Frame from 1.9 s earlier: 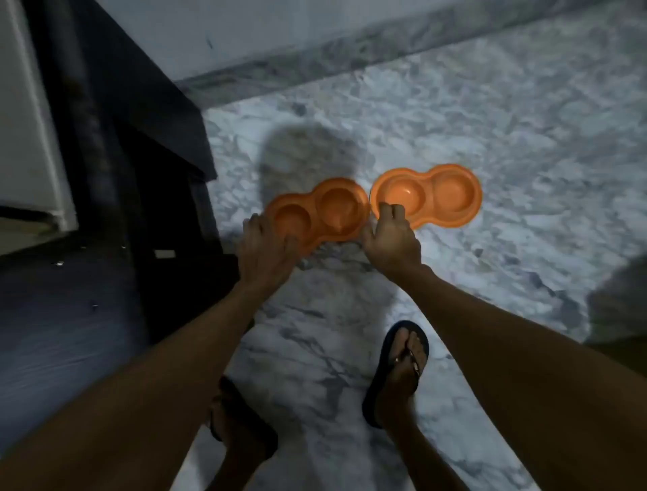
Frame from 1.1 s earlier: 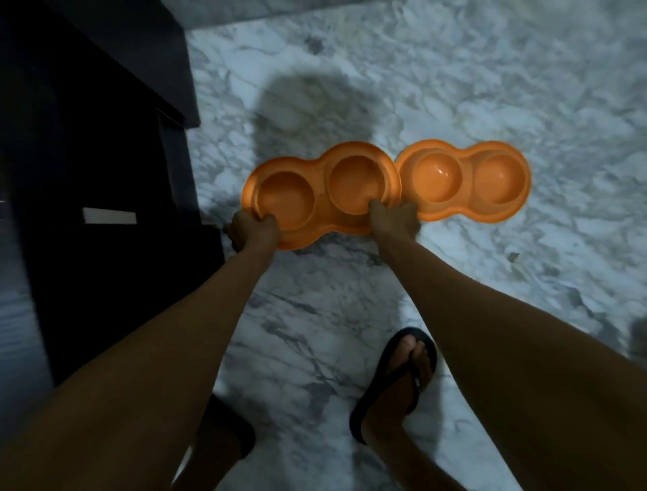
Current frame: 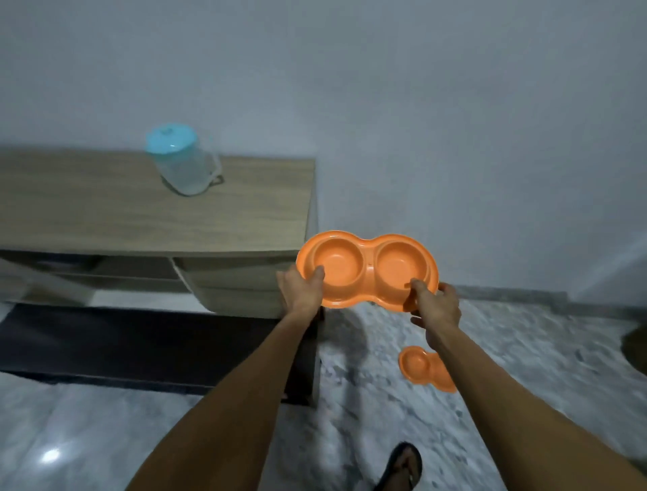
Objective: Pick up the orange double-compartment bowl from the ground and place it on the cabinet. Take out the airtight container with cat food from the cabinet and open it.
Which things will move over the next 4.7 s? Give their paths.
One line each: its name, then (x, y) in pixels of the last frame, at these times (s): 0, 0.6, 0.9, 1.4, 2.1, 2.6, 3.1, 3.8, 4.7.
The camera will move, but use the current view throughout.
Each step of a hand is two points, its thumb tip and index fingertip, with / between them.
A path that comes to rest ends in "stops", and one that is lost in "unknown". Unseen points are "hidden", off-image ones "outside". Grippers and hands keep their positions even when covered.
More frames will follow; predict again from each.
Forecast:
orange double pet bowl: (368, 269) (169, 247) (123, 227) (109, 203) (115, 199) stops
clear plastic food container: hidden hidden hidden hidden hidden hidden outside (61, 262) outside
clear blue-rimmed container lid: hidden hidden hidden hidden hidden hidden hidden (57, 252) outside
left hand: (321, 266)/(310, 274) (105, 250)/(103, 262) (62, 230)/(61, 244) (60, 200)/(61, 215) (70, 187)/(69, 207) outside outside (34, 260)/(47, 262) outside
right hand: (413, 279)/(431, 283) (210, 242)/(238, 245) (161, 221)/(189, 224) (137, 197)/(160, 208) (144, 198)/(165, 214) (82, 233)/(114, 243) (35, 282)/(67, 290) (78, 256)/(91, 255) outside/(3, 286)

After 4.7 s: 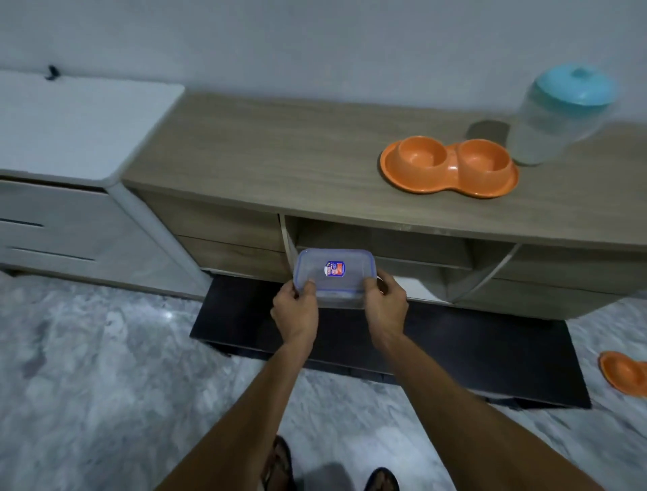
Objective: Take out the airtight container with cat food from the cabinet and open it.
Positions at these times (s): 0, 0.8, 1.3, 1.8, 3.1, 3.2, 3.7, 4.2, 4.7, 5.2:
clear plastic food container: (336, 291) (337, 137) (326, 137) (326, 144) (325, 140) (326, 144) (327, 146) (327, 146) (326, 145) (320, 138)
clear blue-rimmed container lid: (335, 270) (339, 122) (329, 129) (330, 134) (331, 136) (332, 140) (332, 136) (331, 137) (330, 136) (325, 116)
left hand: (309, 282)/(310, 284) (307, 132)/(307, 139) (300, 140)/(303, 141) (289, 104)/(294, 130) (321, 130)/(307, 142) (316, 137)/(307, 141) (317, 133)/(307, 140) (332, 142)/(327, 158) (317, 142)/(309, 155) (289, 125)/(298, 143)
right hand: (369, 277)/(366, 268) (371, 129)/(372, 125) (359, 135)/(362, 131) (378, 114)/(370, 129) (330, 101)/(337, 118) (321, 109)/(332, 125) (334, 107)/(348, 122) (340, 114)/(355, 129) (342, 112)/(365, 129) (352, 100)/(355, 96)

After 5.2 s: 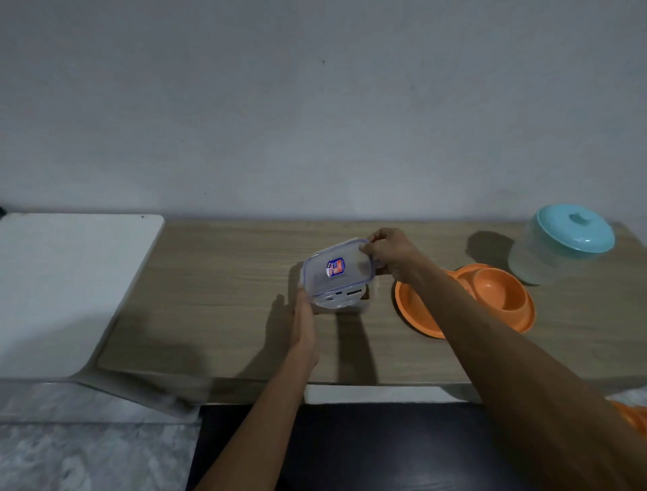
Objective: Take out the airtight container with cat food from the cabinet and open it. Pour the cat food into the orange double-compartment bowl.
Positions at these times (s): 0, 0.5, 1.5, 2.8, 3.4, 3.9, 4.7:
clear plastic food container: (337, 297) (340, 283) (340, 284) (510, 262) (510, 268) stops
clear blue-rimmed container lid: (337, 268) (338, 219) (338, 244) stops
left hand: (301, 286)/(306, 292) (313, 292)/(320, 302) (312, 291)/(315, 297) (443, 331)/(408, 299) stops
right hand: (362, 248)/(366, 246) (366, 211)/(371, 213) (364, 270)/(369, 280) (513, 250)/(537, 252) (501, 267)/(527, 258) stops

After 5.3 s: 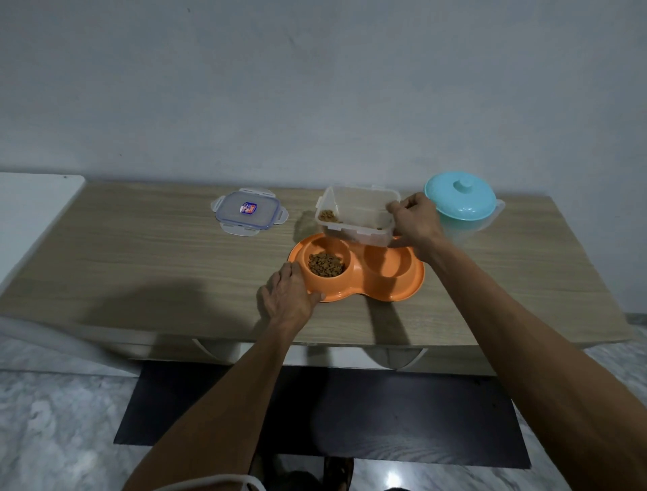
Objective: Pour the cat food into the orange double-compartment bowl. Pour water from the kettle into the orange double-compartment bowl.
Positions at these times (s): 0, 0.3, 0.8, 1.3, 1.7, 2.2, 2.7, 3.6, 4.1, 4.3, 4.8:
clear plastic food container: (358, 215) (334, 198) (323, 207) stops
water pitcher with blue lid: (458, 207) (458, 207) (458, 207) (458, 207) (458, 207) (454, 211) (452, 214) stops
left hand: (323, 294)/(300, 267) (324, 293)/(298, 264) (322, 292)/(293, 259) (334, 279)/(300, 240) (386, 279)/(356, 239) (397, 278)/(362, 244) stops
right hand: (387, 203)/(398, 208) (365, 188)/(367, 194) (353, 194)/(353, 201) (367, 183)/(367, 197) (474, 146)/(465, 164) (505, 193)/(488, 205) (484, 197)/(489, 205) (478, 184)/(489, 194) (479, 184)/(488, 195) (480, 183)/(489, 193) (482, 179)/(492, 191)

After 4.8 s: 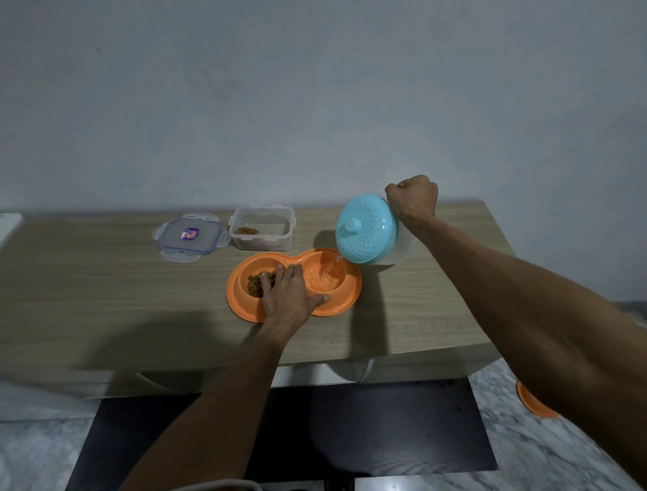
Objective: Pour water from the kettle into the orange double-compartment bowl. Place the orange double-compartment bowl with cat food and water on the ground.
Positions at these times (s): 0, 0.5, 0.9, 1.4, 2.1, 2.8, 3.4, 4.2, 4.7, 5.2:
orange double pet bowl: (294, 284) (294, 284) (294, 284) (294, 284) (294, 284) (294, 284) (294, 284) (313, 299) (490, 340) outside
water pitcher with blue lid: (374, 231) (374, 231) (375, 230) (375, 229) (372, 225) (380, 218) stops
left hand: (329, 293)/(299, 262) (329, 293)/(299, 261) (328, 293)/(298, 261) (329, 293)/(299, 261) (329, 292)/(299, 262) (328, 291)/(298, 261) (288, 277)/(254, 266) (273, 297)/(260, 306) (440, 319)/(407, 312) outside/(645, 375)
right hand: (398, 192)/(405, 203) (397, 192)/(404, 203) (397, 192)/(405, 201) (396, 190)/(404, 201) (402, 199)/(413, 203) (408, 206)/(410, 210) (406, 251)/(407, 262) (366, 292)/(381, 305) (582, 364)/(587, 385) outside

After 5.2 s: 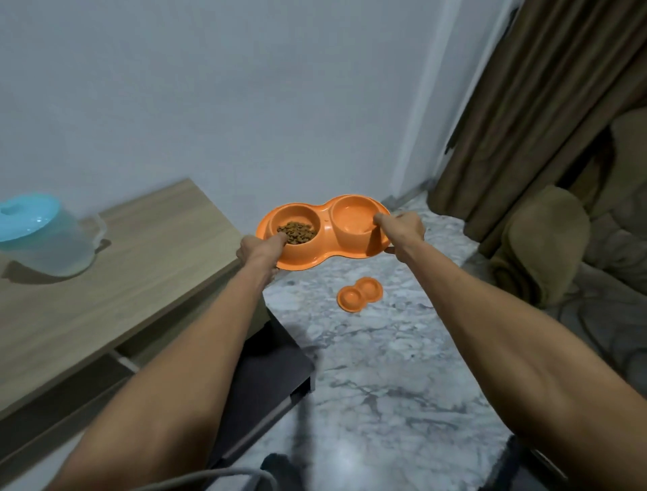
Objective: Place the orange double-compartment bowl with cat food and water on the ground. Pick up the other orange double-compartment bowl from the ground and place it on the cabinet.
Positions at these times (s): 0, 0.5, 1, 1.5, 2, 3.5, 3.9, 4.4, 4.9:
orange double pet bowl: (325, 232) (353, 207) (331, 251) (320, 307) (318, 319) stops
orange double pet bowl: (360, 294) (360, 294) (360, 294) (360, 294) (360, 294) (361, 278) (358, 221) (327, 193) (204, 253)
left hand: (286, 234)/(272, 246) (324, 212)/(315, 225) (311, 264)/(306, 268) (306, 320)/(297, 327) (306, 333)/(304, 335) (353, 283)/(343, 298) (347, 230)/(337, 241) (307, 207)/(291, 223) (169, 286)/(151, 311)
right hand: (373, 219)/(383, 226) (390, 197)/(399, 200) (353, 243)/(360, 242) (335, 296)/(340, 298) (334, 312)/(336, 312) (377, 272)/(381, 271) (377, 215)/(381, 213) (356, 183)/(362, 181) (248, 224)/(259, 217)

